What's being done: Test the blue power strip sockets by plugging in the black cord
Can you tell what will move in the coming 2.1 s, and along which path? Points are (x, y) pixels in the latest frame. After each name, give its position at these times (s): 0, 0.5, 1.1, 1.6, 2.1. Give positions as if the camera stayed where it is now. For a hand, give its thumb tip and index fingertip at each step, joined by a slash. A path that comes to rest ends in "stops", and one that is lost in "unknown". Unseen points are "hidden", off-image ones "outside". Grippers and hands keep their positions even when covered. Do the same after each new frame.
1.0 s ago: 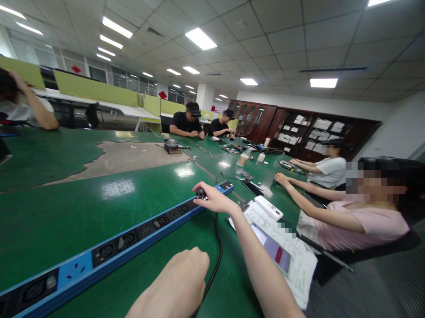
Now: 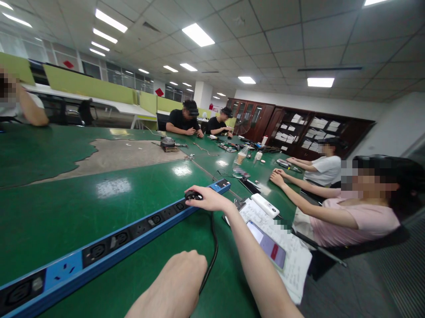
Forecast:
black three-pin plug with cord: (193, 195) (195, 194) (198, 180) (214, 170) (219, 170)
left hand: (197, 277)/(199, 290) (198, 283)/(199, 293) (205, 283)/(205, 289) (214, 288)/(213, 269) unknown
right hand: (189, 204)/(186, 195) (190, 203)/(190, 193) (197, 183)/(191, 178) (221, 164)/(205, 168) (208, 173)/(209, 177)

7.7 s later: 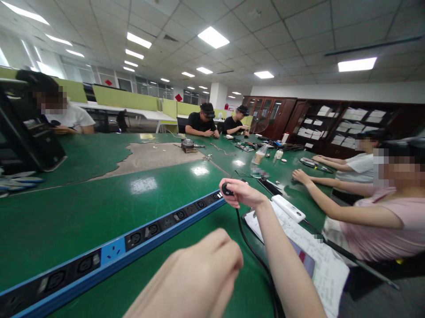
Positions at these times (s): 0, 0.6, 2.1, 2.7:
black three-pin plug with cord: (227, 189) (218, 190) (229, 186) (224, 184)
left hand: (228, 255)/(237, 263) (215, 205)/(213, 201) (212, 201)/(204, 194) (211, 201)/(206, 192)
right hand: (227, 186)/(224, 190) (219, 181)/(210, 192) (235, 174)/(222, 183) (229, 174)/(218, 181)

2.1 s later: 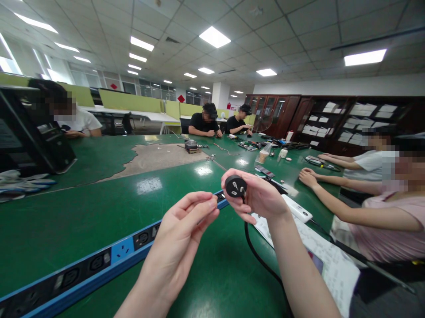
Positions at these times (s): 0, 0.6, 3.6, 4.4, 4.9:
black three-pin plug with cord: (235, 186) (229, 184) (231, 204) (216, 198) (218, 195)
right hand: (241, 175)/(227, 184) (234, 174)/(224, 182) (234, 183)/(224, 201) (220, 190)/(220, 199) (222, 186)/(223, 196)

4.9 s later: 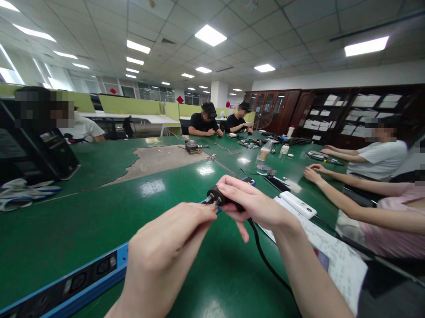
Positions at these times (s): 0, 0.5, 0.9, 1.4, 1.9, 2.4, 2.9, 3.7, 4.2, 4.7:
black three-pin plug with cord: (217, 196) (221, 191) (223, 191) (214, 189) (213, 189) (212, 189) (212, 191) (210, 191) stops
left hand: (209, 224)/(217, 219) (217, 213)/(215, 202) (220, 210)/(214, 199) (215, 204)/(209, 196) (207, 203)/(205, 197) (202, 211)/(211, 206) (208, 215)/(218, 217) (207, 208)/(207, 212) (212, 208)/(209, 206) (209, 203)/(201, 196)
right hand: (221, 188)/(222, 197) (226, 182)/(225, 192) (229, 181)/(225, 192) (219, 181)/(218, 191) (217, 180)/(215, 192) (216, 180)/(216, 191) (215, 181)/(217, 192) (214, 182)/(214, 193) stops

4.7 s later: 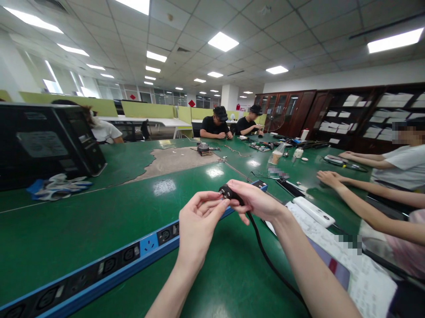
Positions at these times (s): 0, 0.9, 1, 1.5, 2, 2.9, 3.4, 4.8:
black three-pin plug with cord: (227, 193) (229, 193) (229, 193) (226, 197) (227, 194) (223, 196) (221, 200) (225, 194)
left hand: (228, 202)/(219, 195) (226, 205)/(227, 204) (225, 206)/(227, 204) (227, 207)/(223, 206) (229, 204)/(223, 200) (221, 202)/(210, 210) (221, 207)/(209, 214) (222, 205)/(215, 201)
right hand: (230, 184)/(231, 194) (233, 183)/(232, 194) (233, 184)/(231, 194) (228, 188)/(228, 199) (231, 185)/(231, 196) (227, 188)/(228, 198) (223, 193)/(225, 199) (228, 186)/(230, 195)

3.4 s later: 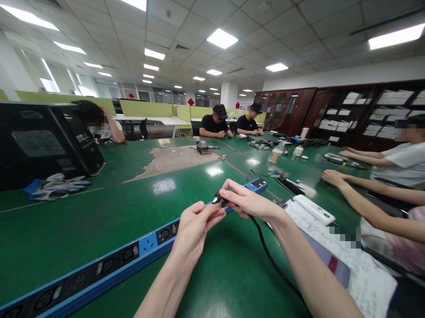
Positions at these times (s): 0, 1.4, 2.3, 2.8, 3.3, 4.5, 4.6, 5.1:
left hand: (221, 206)/(208, 213) (222, 203)/(215, 200) (223, 198)/(224, 201) (221, 197)/(222, 210) (218, 198)/(227, 206) (222, 199)/(224, 209) stops
right hand: (223, 191)/(225, 198) (228, 184)/(230, 193) (226, 183)/(227, 193) (223, 184)/(224, 194) (221, 184)/(221, 196) (219, 189)/(222, 193) stops

